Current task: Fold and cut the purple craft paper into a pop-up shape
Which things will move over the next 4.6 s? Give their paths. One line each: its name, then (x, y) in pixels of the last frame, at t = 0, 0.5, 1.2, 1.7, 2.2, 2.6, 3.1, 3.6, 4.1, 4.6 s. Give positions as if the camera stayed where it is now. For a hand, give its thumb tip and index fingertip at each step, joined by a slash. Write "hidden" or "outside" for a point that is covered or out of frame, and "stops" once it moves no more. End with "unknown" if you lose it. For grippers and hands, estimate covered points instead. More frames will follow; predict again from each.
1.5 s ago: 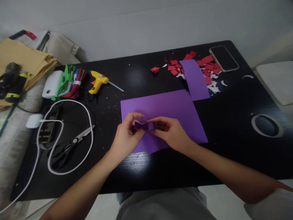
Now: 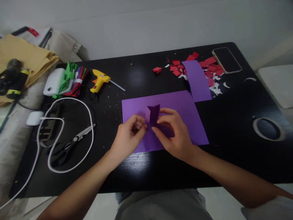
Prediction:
left hand: (147, 126)/(145, 125) (148, 127)/(149, 122) (148, 128)/(151, 123) (148, 128)/(150, 125) (147, 128)/(148, 123) (147, 128)/(146, 127) (149, 128)/(146, 126) (145, 125)/(142, 128) stops
right hand: (154, 129)/(156, 124) (153, 126)/(155, 122) (154, 126)/(152, 121) (154, 126)/(154, 126) (154, 127)/(154, 127) (154, 128)/(152, 129) (155, 132)/(147, 128) (151, 132)/(161, 117) (153, 129)/(152, 121) (150, 128)/(151, 121)

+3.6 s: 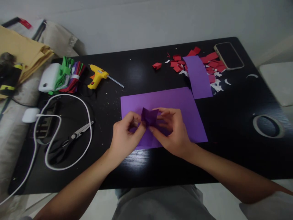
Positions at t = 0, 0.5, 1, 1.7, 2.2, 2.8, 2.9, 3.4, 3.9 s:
small creased purple paper: (148, 121) (148, 124) (148, 123) (147, 127) (144, 134) (142, 139) (141, 139) (144, 135) (143, 125)
left hand: (144, 122)/(141, 125) (143, 123)/(143, 125) (143, 123)/(142, 125) (142, 123)/(142, 125) (147, 128)/(148, 124) (149, 127)/(146, 127) (149, 126)/(146, 128) (148, 127)/(147, 127) (141, 127)/(142, 117)
right hand: (151, 129)/(160, 115) (152, 126)/(151, 119) (149, 125)/(150, 118) (148, 128)/(150, 119) (150, 123)/(148, 118) (150, 126)/(147, 121) (149, 126)/(147, 121) (150, 123)/(148, 124) (145, 136)/(147, 119)

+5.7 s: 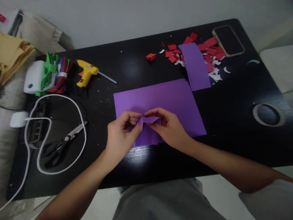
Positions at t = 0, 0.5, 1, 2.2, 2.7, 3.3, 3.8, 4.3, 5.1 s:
small creased purple paper: (148, 126) (148, 127) (147, 127) (161, 124) (165, 129) (158, 129) (149, 122) (149, 125) (149, 128)
left hand: (141, 122)/(142, 117) (142, 122)/(142, 117) (141, 121)/(141, 117) (146, 128)/(147, 115) (144, 129)/(147, 121) (142, 127)/(146, 120) (140, 122)/(142, 116) (141, 122)/(141, 117) (139, 121)/(142, 116)
right hand: (145, 122)/(145, 116) (146, 122)/(146, 117) (147, 125)/(146, 117) (151, 118)/(150, 112) (153, 121)/(151, 113) (146, 124)/(151, 112) (149, 120)/(150, 112) (148, 121)/(149, 115) (154, 119)/(149, 110)

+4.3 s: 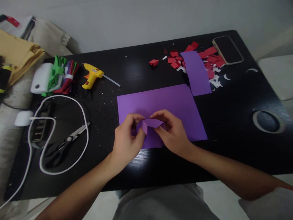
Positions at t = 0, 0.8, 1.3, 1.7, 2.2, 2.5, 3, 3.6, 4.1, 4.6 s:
left hand: (143, 125)/(144, 120) (141, 124)/(145, 119) (141, 126)/(144, 114) (144, 123)/(144, 118) (144, 122)/(144, 122) (144, 123)/(145, 123) (145, 125)/(146, 126) (144, 125)/(144, 125) stops
right hand: (151, 124)/(151, 119) (156, 122)/(152, 114) (151, 122)/(151, 114) (150, 123)/(150, 115) (150, 121)/(150, 119) (149, 122)/(150, 120) (149, 123)/(149, 124) (150, 124)/(149, 122) (151, 124)/(150, 121) (152, 122)/(150, 121)

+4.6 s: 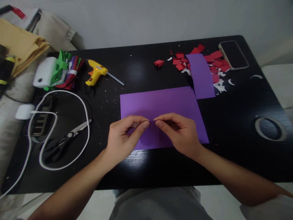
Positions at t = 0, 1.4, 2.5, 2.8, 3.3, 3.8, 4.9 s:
small creased purple paper: (150, 130) (149, 128) (150, 127) (149, 128) (149, 131) (150, 129) (156, 127)
left hand: (146, 124)/(148, 123) (144, 120)/(145, 122) (145, 121)/(145, 120) (146, 123)/(147, 123) (148, 125)/(150, 125) (147, 121)/(148, 120) (153, 127)/(147, 132)
right hand: (155, 123)/(154, 122) (154, 121)/(155, 121) (155, 119)/(155, 119) (153, 122)/(153, 122) (152, 127)/(152, 127) (154, 124)/(155, 122) (156, 116)/(158, 117)

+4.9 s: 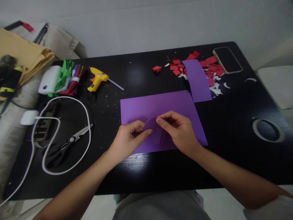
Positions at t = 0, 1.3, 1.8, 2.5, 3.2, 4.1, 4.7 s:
small creased purple paper: (155, 131) (157, 130) (154, 134) (152, 138) (148, 136) (148, 131) (151, 124)
left hand: (152, 131)/(147, 135) (154, 133)/(147, 139) (149, 129)/(149, 128) (148, 127)/(148, 130) (144, 125)/(144, 128) (143, 123)/(142, 125) (144, 121)/(141, 115)
right hand: (155, 120)/(157, 121) (158, 116)/(157, 116) (151, 125)/(152, 124) (150, 129)/(151, 129) (151, 126)/(153, 127) (152, 125)/(154, 119) (155, 121)/(156, 114)

